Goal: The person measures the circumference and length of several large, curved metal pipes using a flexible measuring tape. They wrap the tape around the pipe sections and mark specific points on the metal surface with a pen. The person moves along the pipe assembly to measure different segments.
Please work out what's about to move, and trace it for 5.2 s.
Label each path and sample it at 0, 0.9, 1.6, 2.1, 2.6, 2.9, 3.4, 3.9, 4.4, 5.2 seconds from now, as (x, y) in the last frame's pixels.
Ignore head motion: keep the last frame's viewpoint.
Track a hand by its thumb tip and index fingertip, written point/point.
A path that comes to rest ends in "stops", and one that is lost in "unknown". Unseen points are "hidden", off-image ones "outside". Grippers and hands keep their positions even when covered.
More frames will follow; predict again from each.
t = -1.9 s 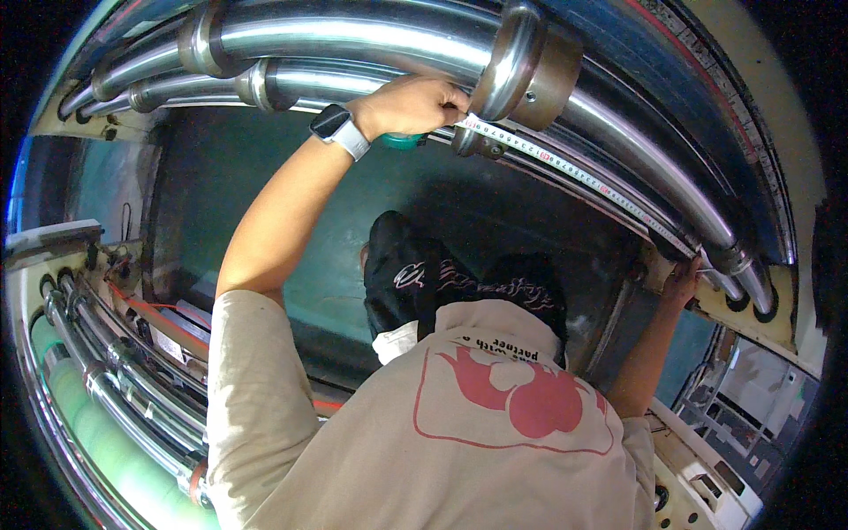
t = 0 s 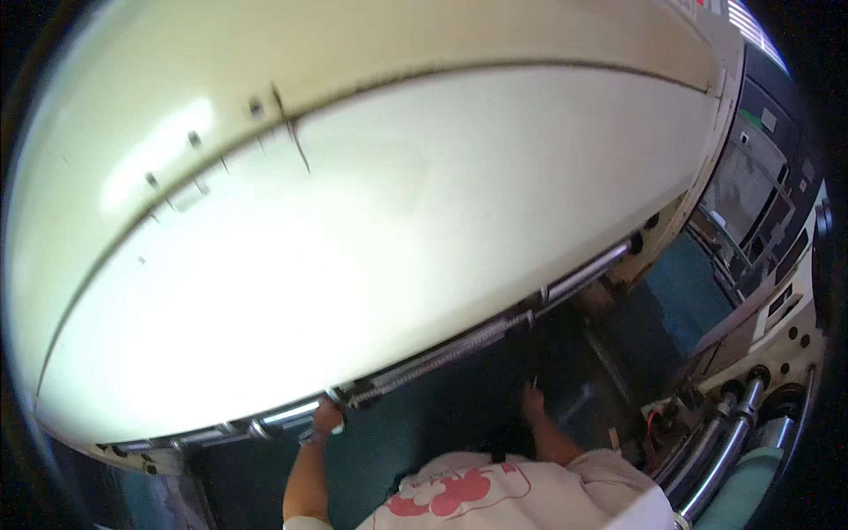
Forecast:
green tape measure with white blade: (337, 425) hidden (353, 496) (353, 485) (353, 481) (354, 481) (350, 477) (341, 434) (346, 409) (349, 410)
metal hex key: (535, 383) hidden (520, 344) (522, 331) (523, 330) (523, 330) (523, 324) (535, 309) (553, 299) (560, 298)
left hand: (341, 406)/(337, 399) (368, 468)/(363, 464) (344, 479)/(345, 477) (340, 472)/(342, 472) (338, 467)/(340, 467) (338, 468)/(340, 471) (336, 462)/(338, 465) (339, 421)/(338, 422) (348, 401)/(347, 399) (348, 396)/(347, 397)
right hand: (523, 387)/(524, 386) (506, 445)/(509, 435) (516, 339)/(509, 345) (516, 321)/(508, 328) (518, 320)/(512, 333) (517, 320)/(512, 331) (520, 320)/(513, 331) (526, 313)/(528, 318) (547, 301)/(547, 299) (548, 298)/(549, 296)

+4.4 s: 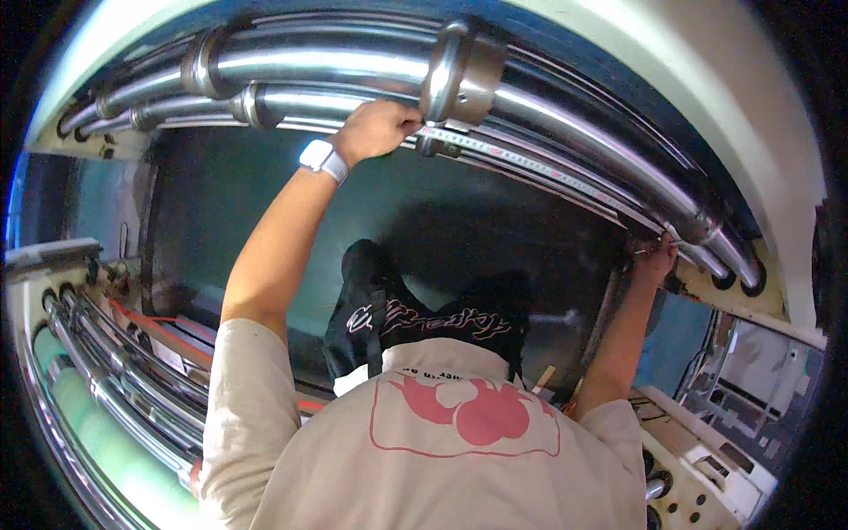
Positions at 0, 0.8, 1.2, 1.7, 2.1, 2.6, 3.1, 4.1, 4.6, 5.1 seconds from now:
green tape measure with white blade: (395, 138) (394, 143) (393, 144) (393, 137) (374, 140) (387, 138) (397, 146) (370, 143) (373, 143) (388, 137)
metal hex key: (670, 244) (675, 250) (673, 254) (663, 252) (655, 251) (670, 256) (672, 252) (623, 243) (650, 257) (666, 246)
left hand: (419, 128)/(415, 124) (426, 122)/(418, 122) (427, 125)/(419, 123) (416, 126)/(410, 120) (405, 124)/(401, 120) (416, 125)/(413, 121) (425, 127)/(425, 123) (401, 127)/(403, 117) (406, 127)/(406, 117) (421, 126)/(420, 119)
right hand: (666, 239)/(666, 237) (668, 238)/(669, 237) (669, 240)/(667, 240) (665, 243)/(663, 239) (662, 239)/(662, 246) (667, 239)/(665, 238) (672, 239)/(670, 231) (643, 235)/(632, 231) (657, 246)/(654, 248) (666, 239)/(667, 237)

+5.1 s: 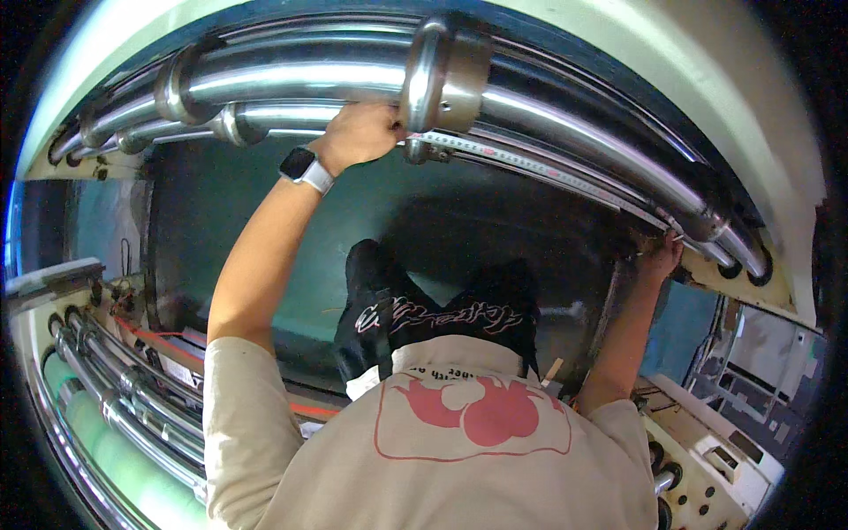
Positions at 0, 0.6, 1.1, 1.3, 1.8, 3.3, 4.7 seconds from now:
green tape measure with white blade: (379, 143) (382, 150) (360, 147) (361, 152) (361, 149) (380, 142) (358, 172)
metal hex key: (672, 240) (673, 248) (654, 247) (647, 247) (638, 240) (679, 244) (648, 243)
left hand: (412, 132)/(410, 124) (411, 131)/(410, 126) (392, 132)/(393, 125) (389, 132)/(393, 118) (386, 130)/(391, 117) (409, 129)/(408, 123) (394, 156)/(393, 151)
right hand: (672, 232)/(672, 230) (669, 230)/(673, 229) (675, 232)/(667, 226) (665, 238)/(654, 235) (658, 233)/(640, 230) (675, 237)/(674, 231) (657, 232)/(658, 232)

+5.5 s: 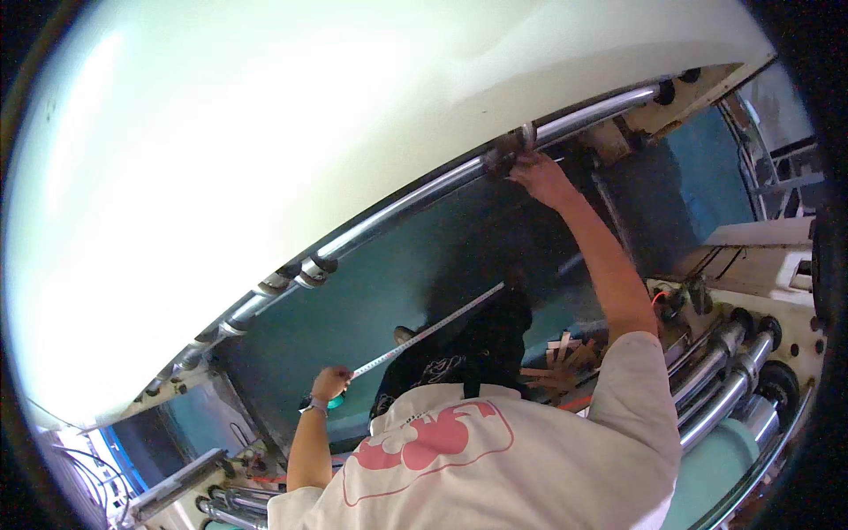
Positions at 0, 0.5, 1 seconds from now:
left hand: (349, 376)/(349, 380) (350, 375)/(351, 376) (350, 355)/(354, 357)
right hand: (515, 177)/(518, 174) (511, 174)/(516, 153) (503, 175)/(505, 147)

